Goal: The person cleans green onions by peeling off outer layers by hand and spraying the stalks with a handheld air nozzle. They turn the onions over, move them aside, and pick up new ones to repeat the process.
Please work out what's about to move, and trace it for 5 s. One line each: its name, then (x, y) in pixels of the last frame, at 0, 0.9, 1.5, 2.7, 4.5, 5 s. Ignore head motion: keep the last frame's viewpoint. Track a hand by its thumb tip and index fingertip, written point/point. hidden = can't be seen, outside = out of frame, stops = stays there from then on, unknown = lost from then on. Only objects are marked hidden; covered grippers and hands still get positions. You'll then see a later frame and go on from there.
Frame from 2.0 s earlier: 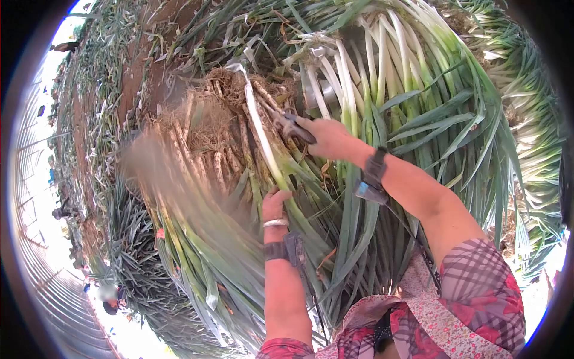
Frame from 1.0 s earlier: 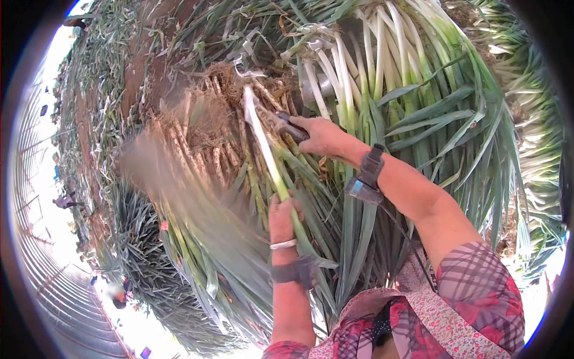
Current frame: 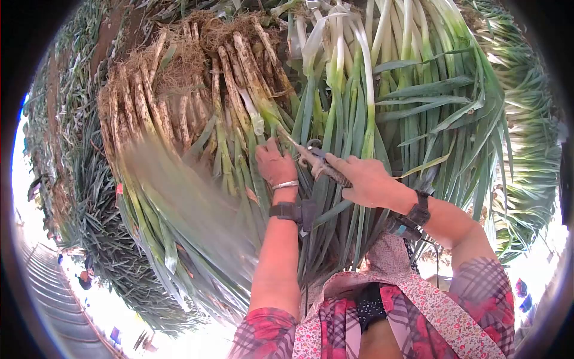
handheld air nozzle: (321, 163) (284, 91) (286, 69) (257, 91) (343, 121) (346, 131)
thick green onion: (276, 127) (274, 119) (266, 129) (267, 132) (361, 85) (361, 85)
left hand: (284, 152)/(273, 142) (288, 134)/(269, 134) (284, 147)/(270, 143) (286, 152)/(270, 141) (327, 128)/(328, 128) (308, 111)/(298, 113)
right hand: (348, 190)/(331, 157) (304, 113)/(293, 81) (304, 93)/(295, 65) (281, 114)/(267, 81) (361, 148)/(352, 116) (366, 156)/(355, 121)

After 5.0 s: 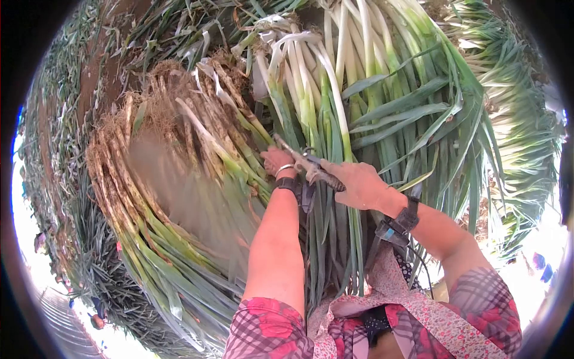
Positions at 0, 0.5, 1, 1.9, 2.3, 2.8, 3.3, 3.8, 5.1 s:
handheld air nozzle: (317, 171) (337, 158) (351, 157) (343, 149) (338, 147) (337, 149) (324, 176) (290, 231) (219, 164)
bunch of loose onion leaves: (289, 130) (292, 131) (251, 109) hidden hidden hidden hidden hidden hidden
bunch of unpeeled green onions: hidden hidden hidden (270, 137) (259, 127) (110, 136) (168, 219) hidden hidden
green onion with splayed leaves: hidden hidden hidden hidden hidden hidden hidden (240, 186) (242, 229)
left hand: (283, 149)/(274, 153) (316, 148)/(294, 144) (253, 87)/(255, 88) (212, 94)/(199, 90) (272, 134)/(251, 136) (69, 120)/(44, 120) (167, 169)/(160, 154) (256, 201)/(241, 201) (263, 246)/(249, 224)
right hand: (342, 192)/(326, 159) (355, 187)/(349, 150) (367, 187)/(361, 147) (359, 177)/(353, 141) (355, 177)/(349, 141) (353, 176)/(347, 142) (342, 206)/(333, 167) (318, 251)/(298, 221) (242, 181)/(224, 153)

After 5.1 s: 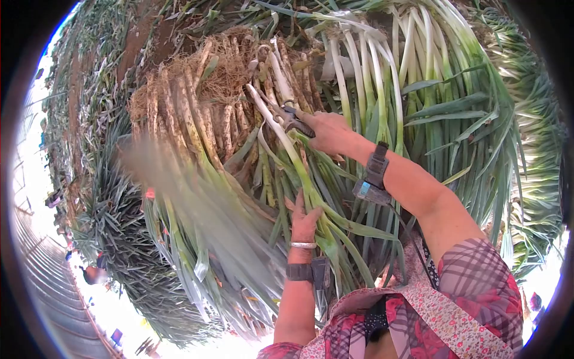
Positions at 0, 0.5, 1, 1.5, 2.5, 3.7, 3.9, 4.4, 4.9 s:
handheld air nozzle: (294, 121) (342, 123) (420, 119) (336, 184) (311, 157) (328, 157) (354, 231) (338, 192) (338, 195)
green onion with splayed leaves: (307, 184) (322, 174) (404, 132) (398, 138) stops
green onion with loose white skin: hidden hidden hidden (289, 144) (293, 172) (307, 188) (309, 192) (306, 183) (303, 189)
left hand: (318, 209)/(306, 187) (326, 202)/(308, 172) (393, 155)/(387, 138) (293, 162)/(284, 154) (309, 185)/(291, 183) (324, 211)/(305, 200) (323, 216)/(305, 207) (321, 199)/(301, 192) (314, 203)/(299, 196)
right hand: (314, 141)/(300, 113) (366, 148)/(347, 115) (425, 150)/(427, 110) (359, 204)/(345, 172) (333, 179)/(321, 147) (348, 178)/(335, 146) (379, 248)/(362, 217) (363, 218)/(350, 185) (364, 220)/(351, 186)

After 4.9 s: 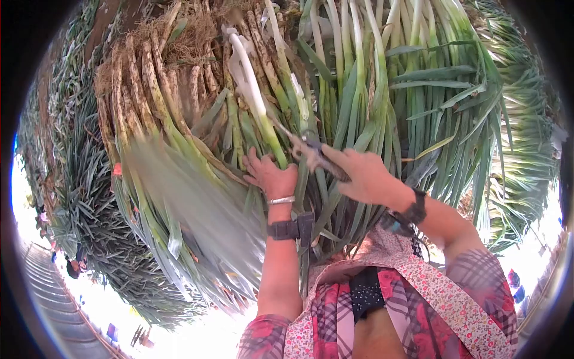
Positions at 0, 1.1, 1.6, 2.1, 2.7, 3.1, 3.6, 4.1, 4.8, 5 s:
handheld air nozzle: (316, 155) (421, 81) (374, 100) (373, 117) (339, 133) (343, 138) (322, 127) (307, 87) (305, 91) (326, 98)
green onion with loose white skin: (276, 151) (368, 61) (374, 87) stops
thin leafy onion stalk: hidden (303, 7) (300, 58) (302, 21) hidden hidden hidden hidden hidden hidden
straight thick green onion: hidden hidden hidden hidden (289, 107) (294, 111) (287, 118) (296, 138) (289, 144) (286, 134)
left hand: (289, 166)/(272, 158) (385, 88)/(365, 71) (330, 69)/(289, 53) outside (302, 125)/(283, 123) (306, 125)/(291, 126) (303, 129)/(288, 126) (311, 154)/(301, 146) (309, 164)/(297, 151) (310, 157)/(296, 137)
right hand: (344, 182)/(330, 146) (427, 114)/(428, 73) (387, 128)/(383, 95) (389, 145)/(382, 109) (360, 157)/(348, 121) (366, 166)/(354, 131) (344, 152)/(332, 117) (327, 111)/(317, 78) (327, 117)/(318, 83) (350, 122)/(336, 84)

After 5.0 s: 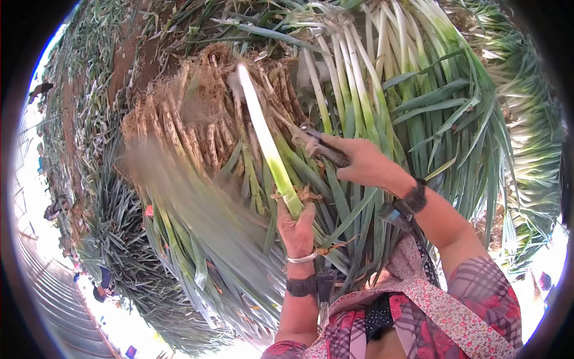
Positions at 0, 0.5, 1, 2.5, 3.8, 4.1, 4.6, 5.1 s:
handheld air nozzle: (321, 148) (372, 143) (313, 184) (337, 192) (325, 217) (300, 165) (287, 138) (424, 104)
straight thick green onion: (285, 187) (378, 109) (366, 112) (366, 112) (366, 112) (366, 112) (366, 112) hidden
long thin green onion: hidden hidden (277, 153) (286, 158) (279, 185) (282, 192) (280, 195) (371, 97)
left hand: (310, 203)/(297, 186) (362, 166)/(351, 153) (280, 172)/(271, 172) (256, 158)/(248, 157) (293, 198)/(282, 195) (294, 207)/(286, 205) (288, 214)/(281, 210) (380, 119)/(365, 113)
right hand: (344, 167)/(329, 133) (390, 172)/(382, 132) (333, 201)/(320, 175) (362, 213)/(344, 180) (349, 238)/(332, 206) (320, 185)/(310, 154) (308, 158)/(293, 129) (424, 137)/(428, 94)

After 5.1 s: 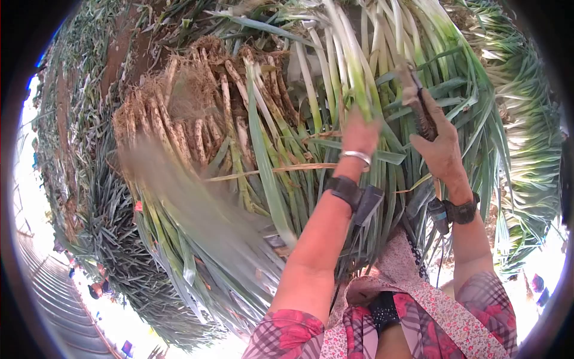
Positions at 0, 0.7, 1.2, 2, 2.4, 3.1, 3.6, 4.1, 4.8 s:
handheld air nozzle: (418, 102) (310, 179) (319, 206) (269, 135) (270, 125) (370, 125) (341, 159) (358, 163) (380, 144)
long thin green onion: (361, 94) (349, 114) (349, 114) (349, 114) (349, 114) hidden hidden hidden hidden
green onion with pale stalk: hidden (267, 157) (267, 167) (270, 184) (268, 184) (368, 93) (365, 97) stops
peeled onion leaf strip: hidden hidden hidden hidden hidden (290, 135) (300, 152) (235, 66) hidden
left hand: (372, 115)/(356, 109) (283, 165)/(271, 163) (285, 173)/(273, 173) (290, 189)/(285, 186) (290, 192)/(285, 187) (390, 172)/(379, 147) (298, 145)/(289, 145) (164, 71)/(161, 72) (337, 164)/(321, 149)
right hand: (416, 137)/(423, 93) (331, 195)/(314, 169) (344, 224)/(325, 194) (290, 153)/(276, 125) (288, 143)/(276, 117) (385, 151)/(376, 107) (363, 183)/(351, 148) (371, 189)/(366, 157) (393, 177)/(392, 137)

